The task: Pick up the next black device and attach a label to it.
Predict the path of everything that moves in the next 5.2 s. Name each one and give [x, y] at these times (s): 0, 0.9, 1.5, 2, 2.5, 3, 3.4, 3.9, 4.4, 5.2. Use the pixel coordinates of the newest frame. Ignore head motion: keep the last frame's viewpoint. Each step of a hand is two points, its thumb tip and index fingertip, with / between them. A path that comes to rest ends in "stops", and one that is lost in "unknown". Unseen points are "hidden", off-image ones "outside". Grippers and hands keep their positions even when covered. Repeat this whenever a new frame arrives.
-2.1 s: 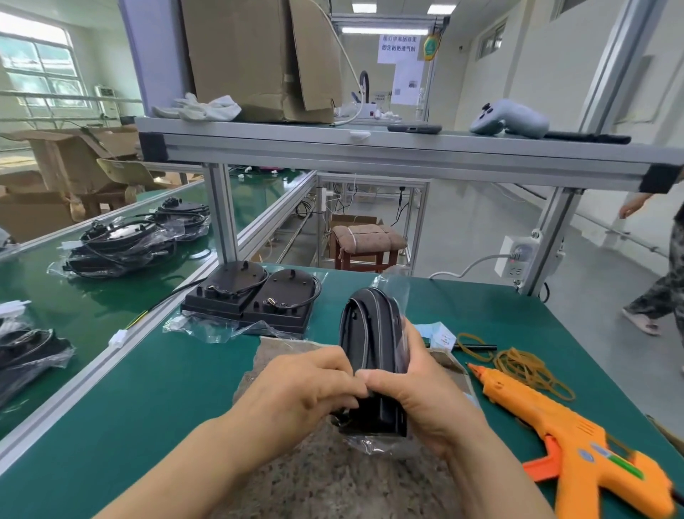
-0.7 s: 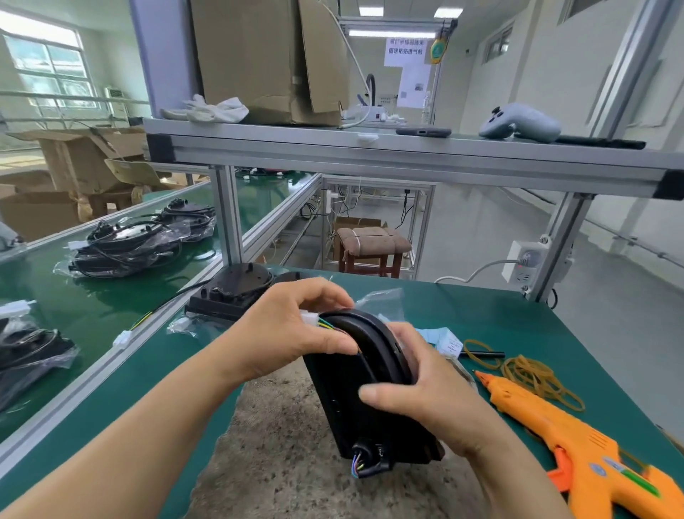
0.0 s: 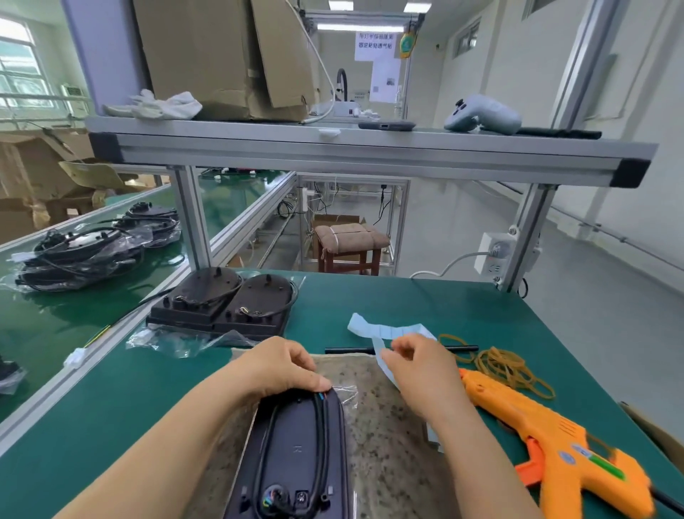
light blue label backing strip: [387, 345] [383, 338] [384, 352] [377, 348] [383, 352] [391, 352] [402, 345] [382, 373] stops
small white label: hidden hidden hidden hidden hidden [387, 344] [344, 343] [321, 379] [320, 339] [302, 420]
left hand: [334, 388]/[313, 379] [372, 322]/[376, 322] [365, 369]/[373, 368] [366, 347]/[369, 345] [379, 340]/[383, 327] [377, 351]/[378, 351] [335, 327]/[352, 328] [324, 354]/[346, 299] [310, 348]/[313, 352] [288, 408]/[278, 419]
right hand: [382, 348]/[385, 355] [348, 350]/[363, 350] [386, 339]/[377, 328] [374, 336]/[363, 340] [381, 340]/[373, 331] [385, 347]/[382, 350] [383, 334]/[384, 303] [326, 362]/[329, 295] [323, 346]/[336, 326] [311, 424]/[317, 388]

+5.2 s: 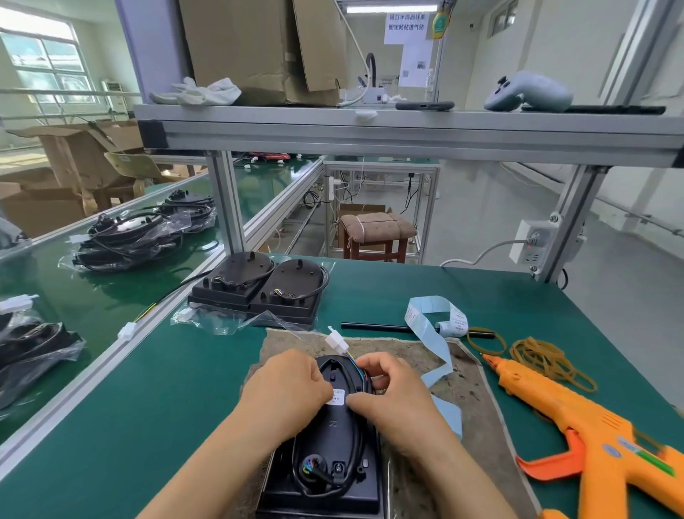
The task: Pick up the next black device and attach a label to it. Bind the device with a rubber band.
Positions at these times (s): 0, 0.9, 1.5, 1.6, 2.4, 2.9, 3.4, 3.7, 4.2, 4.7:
black and red tail light with cable: [329, 433] [334, 430] [328, 431] [328, 431] [329, 430] [324, 429] [318, 408] [322, 394] [323, 386] [319, 383]
small white label: [336, 397] [332, 397] [332, 397] [332, 397] [332, 397] [331, 395] [326, 383] [330, 383] [329, 371] hidden
tan rubber band: [485, 341] [481, 339] [472, 284] [424, 283] [251, 355] [260, 369] [267, 324] [275, 320] [265, 331] [292, 328]
left hand: [323, 385]/[313, 394] [319, 377]/[312, 360] [305, 348]/[289, 327] [302, 319]/[293, 301] [234, 314]/[273, 327] [276, 360]/[272, 348] [298, 353]/[293, 270] [314, 353]/[297, 267] [309, 372]/[278, 262] [322, 331]/[307, 272]
right hand: [346, 401]/[350, 368] [496, 317]/[486, 320] [473, 291]/[469, 300] [429, 279]/[422, 283] [352, 356]/[376, 373] [339, 374]/[351, 332] [346, 358]/[347, 280] [343, 367]/[350, 265] [341, 355]/[316, 289] [324, 341]/[311, 291]

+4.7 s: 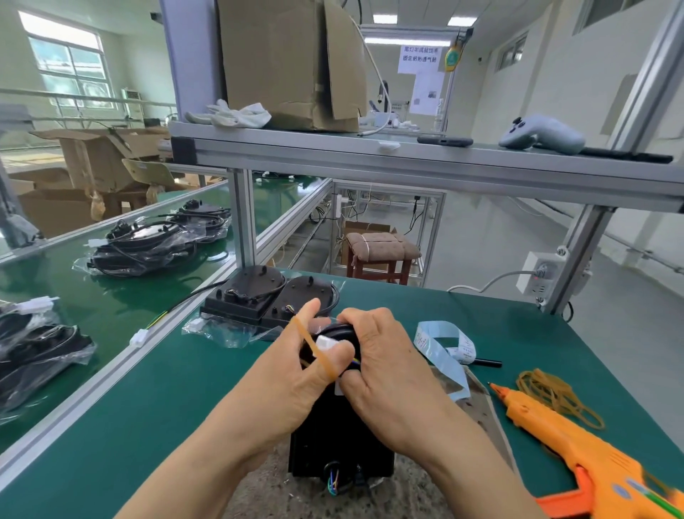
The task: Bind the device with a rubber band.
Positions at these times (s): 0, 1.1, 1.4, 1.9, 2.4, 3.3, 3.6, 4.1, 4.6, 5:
black and red tail light with cable: [342, 405] [336, 411] [332, 407] [335, 411] [334, 415] [342, 418] [350, 420] [351, 419] [342, 418] [334, 415]
small white label: hidden [338, 387] [342, 384] [345, 386] [347, 391] [353, 402] [355, 405] [354, 401] [354, 403] [350, 399]
tan rubber band: [315, 348] [295, 320] [307, 342] [303, 342] [303, 352] [379, 335] [390, 349] [372, 370] [337, 374] [326, 367]
left hand: [348, 354]/[329, 293] [340, 360]/[335, 309] [337, 356]/[319, 291] [336, 351]/[324, 294] [343, 368]/[329, 301] [347, 371]/[350, 313] [346, 378]/[347, 318] [344, 372]/[340, 308] [335, 410]/[333, 317] [289, 361]/[294, 361]
right hand: [342, 362]/[332, 312] [277, 336]/[299, 330] [316, 372]/[351, 325] [343, 347]/[335, 346] [329, 343]/[325, 348] [416, 304]/[418, 313] [434, 331]/[436, 333] [427, 343]/[427, 359] [360, 350]/[345, 335] [357, 339]/[341, 330]

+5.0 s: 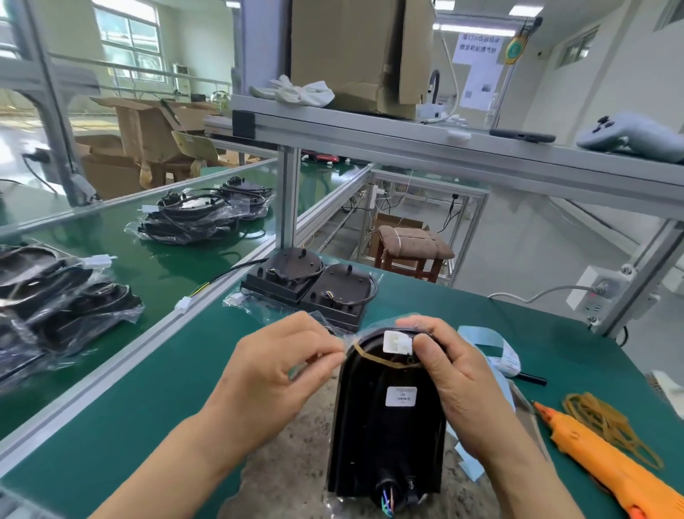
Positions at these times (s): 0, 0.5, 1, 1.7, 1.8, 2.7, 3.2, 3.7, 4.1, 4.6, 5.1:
black and red tail light with cable: [389, 412] [388, 412] [399, 416] [403, 427] [406, 428] [396, 429] [413, 431] [428, 432] [424, 460] [418, 459] [428, 475]
small white label: [401, 397] [400, 394] [401, 394] [371, 382] [371, 385] [365, 390] hidden hidden hidden hidden hidden
tan rubber band: [379, 361] [374, 359] [376, 374] [422, 339] [430, 341] [420, 362] [424, 437] outside outside outside outside
tan rubber band: hidden hidden hidden hidden hidden hidden hidden hidden hidden [586, 406] [485, 342]
left hand: [343, 349]/[346, 350] [342, 346]/[341, 355] [331, 353]/[331, 363] [379, 319]/[386, 337] [376, 326]/[400, 345] [378, 333]/[400, 366] unknown
right hand: [412, 336]/[394, 325] [414, 333]/[394, 323] [412, 333]/[397, 322] [435, 347]/[428, 330] [437, 349]/[439, 333] [441, 371]/[443, 362] [419, 406]/[417, 312] [436, 371]/[448, 371] [543, 360]/[548, 376] [590, 402]/[610, 416] [500, 327]/[500, 339]

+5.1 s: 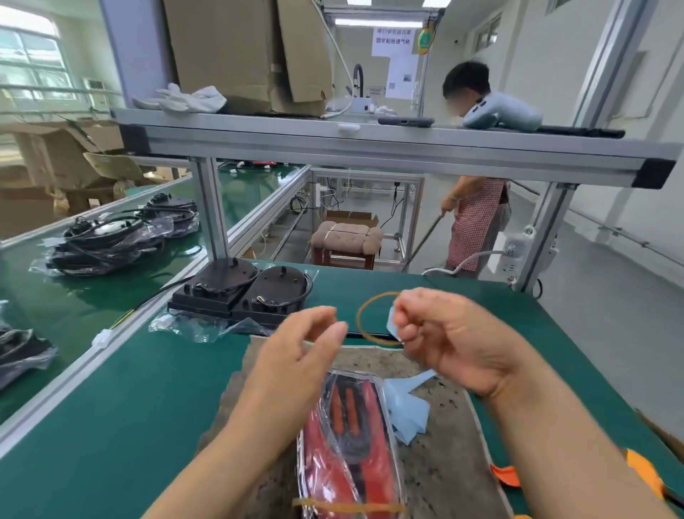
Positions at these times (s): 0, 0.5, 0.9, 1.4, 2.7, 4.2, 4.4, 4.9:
black and red tail light with cable: [348, 449] [348, 449] [348, 449] [332, 450] [329, 417] [328, 378] [331, 364] [315, 364]
tan rubber band: [348, 506] [348, 506] [348, 506] [333, 515] hidden [303, 459] [306, 439] [299, 442]
tan rubber band: [383, 318] [342, 340] [336, 363] [318, 386] [334, 432] [343, 332] [349, 311] [328, 307]
left hand: [340, 324]/[341, 311] [327, 334]/[318, 353] [291, 347]/[284, 352] [285, 351]/[277, 386] [292, 342]/[303, 370] [260, 339]/[279, 328] [271, 330]/[291, 330] [296, 351]/[306, 336]
right hand: [394, 302]/[396, 312] [348, 355]/[347, 356] [397, 359]/[377, 350] [363, 352]/[362, 366] [363, 382]/[361, 352] [347, 358]/[323, 342] [358, 347]/[328, 332] [343, 332]/[316, 328]

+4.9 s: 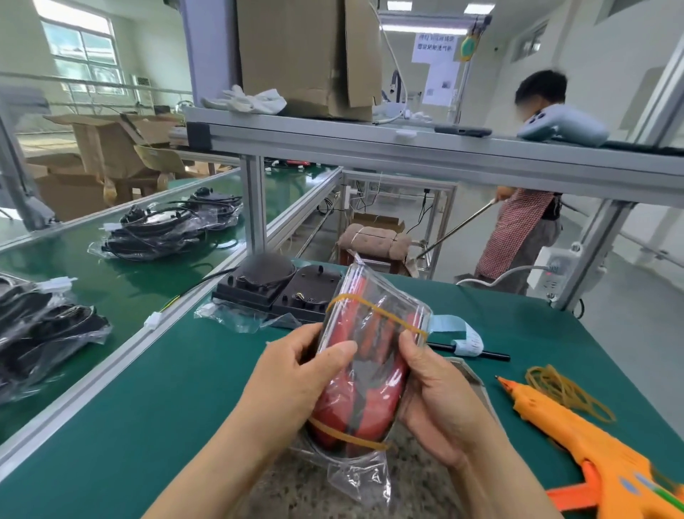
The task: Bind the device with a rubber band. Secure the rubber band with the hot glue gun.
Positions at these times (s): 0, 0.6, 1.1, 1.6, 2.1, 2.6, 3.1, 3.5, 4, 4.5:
black and red tail light with cable: [366, 364] [374, 386] [366, 411] stops
tan rubber band: [347, 438] [354, 345] [344, 355] [349, 353] stops
tan rubber band: [377, 309] [367, 362] [360, 402] stops
orange hot glue gun: [604, 455] [604, 455] [604, 455] [597, 455] [592, 402] [541, 368] [534, 403] [526, 406] [514, 398] [511, 404]
left hand: [354, 349]/[360, 335] [314, 391]/[356, 356] [316, 421]/[350, 406] [329, 399]/[349, 387] [329, 396]/[335, 372] stops
right hand: [392, 334]/[363, 328] [440, 398]/[416, 376] [511, 414]/[504, 395] [569, 485]/[649, 493] [585, 467]/[588, 463] [558, 477]/[530, 414] outside/[551, 489] outside/[550, 503] outside/[521, 457] outside/[525, 485]

